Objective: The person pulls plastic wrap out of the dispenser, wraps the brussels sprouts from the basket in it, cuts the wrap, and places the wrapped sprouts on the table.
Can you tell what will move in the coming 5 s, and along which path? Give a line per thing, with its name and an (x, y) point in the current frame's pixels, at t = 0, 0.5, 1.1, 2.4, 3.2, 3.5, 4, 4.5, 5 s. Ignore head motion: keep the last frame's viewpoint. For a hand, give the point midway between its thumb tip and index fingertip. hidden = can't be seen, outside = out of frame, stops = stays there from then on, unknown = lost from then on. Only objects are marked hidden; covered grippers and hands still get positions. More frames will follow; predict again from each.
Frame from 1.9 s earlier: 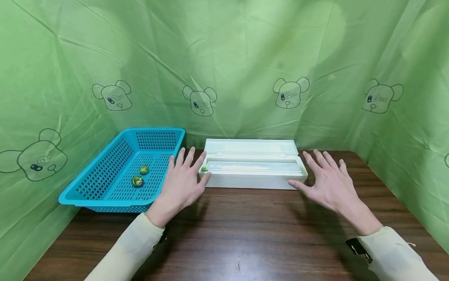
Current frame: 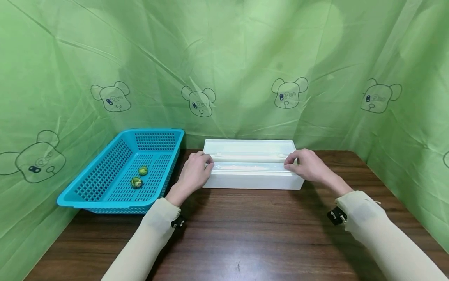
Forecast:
clear plastic wrap: (249, 166) (250, 165) (249, 163) (250, 160) (251, 157) (251, 156) (252, 154) (252, 152) (252, 149)
left hand: (211, 165) (214, 162) (211, 159) (211, 150) (209, 143) (209, 141) (208, 138) (207, 134) (206, 131)
right hand: (285, 167) (286, 159) (286, 163) (291, 157) (293, 151) (295, 149) (296, 145) (298, 141) (301, 137)

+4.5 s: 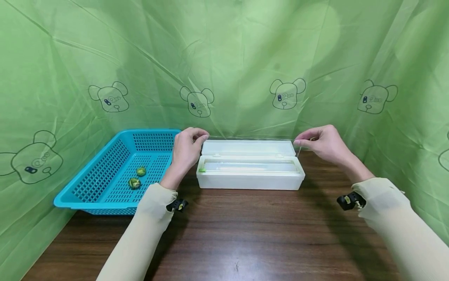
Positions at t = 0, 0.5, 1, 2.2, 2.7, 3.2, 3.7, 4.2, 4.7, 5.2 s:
clear plastic wrap: (250, 152) (251, 149) (251, 146) (252, 142) (253, 143) (253, 148) (253, 160) (253, 171) (253, 182) (253, 193)
left hand: (206, 134) (205, 131) (204, 128) (201, 121) (199, 123) (197, 133) (197, 152) (195, 169) (196, 190) (198, 209)
right hand: (296, 142) (299, 138) (301, 133) (308, 126) (313, 129) (317, 140) (320, 161) (321, 180) (320, 198) (316, 212)

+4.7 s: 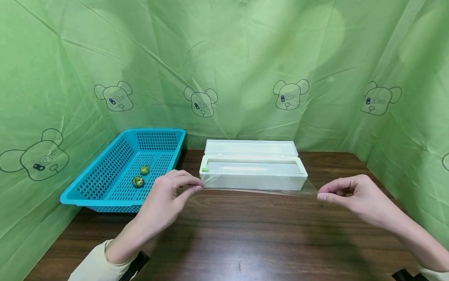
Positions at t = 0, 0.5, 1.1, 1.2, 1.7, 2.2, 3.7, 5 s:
clear plastic wrap: (257, 182) (256, 192) (256, 199) (256, 200) stops
left hand: (200, 189) (202, 208) (201, 220) (201, 221) (202, 228) (202, 235) (203, 234) (197, 225)
right hand: (322, 198) (319, 212) (314, 225) (312, 228) (306, 234) (300, 236) (303, 240) (306, 235)

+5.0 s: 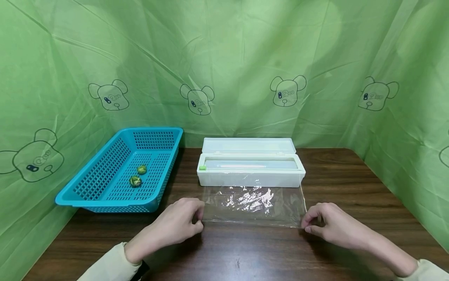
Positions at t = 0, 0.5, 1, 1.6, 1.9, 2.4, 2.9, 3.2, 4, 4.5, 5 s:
left hand: (195, 224) (197, 228) (201, 233) (207, 213) (204, 214) (204, 215) (204, 223) (203, 223) (203, 224) (204, 215) (168, 164)
right hand: (304, 232) (306, 234) (301, 238) (297, 220) (297, 220) (297, 220) (297, 226) (298, 227) (298, 223) stops

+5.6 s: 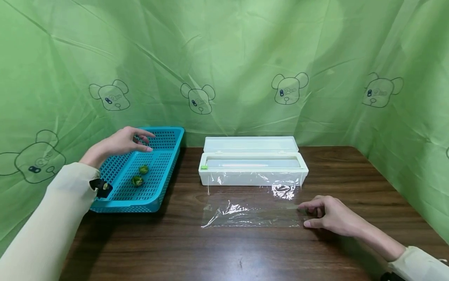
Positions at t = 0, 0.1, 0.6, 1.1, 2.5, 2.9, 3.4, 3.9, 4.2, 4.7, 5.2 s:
green brussels sprout: (144, 169) (144, 169) (144, 169) (144, 169) (144, 165) (145, 162) (151, 161) (156, 159) (166, 157) (185, 162) (207, 178)
left hand: (150, 144) (150, 145) (145, 154) (143, 161) (141, 165) (143, 162) (148, 161) (154, 159) (163, 157) (183, 163) (207, 180)

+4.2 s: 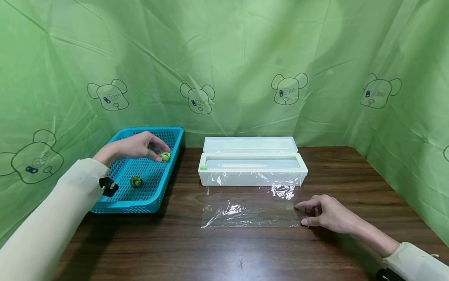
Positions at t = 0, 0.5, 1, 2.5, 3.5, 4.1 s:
green brussels sprout: (166, 157) (186, 162) (207, 179) (250, 212) (254, 216) (255, 218)
left hand: (163, 157) (183, 163) (207, 181) (249, 215) (253, 220) (253, 217)

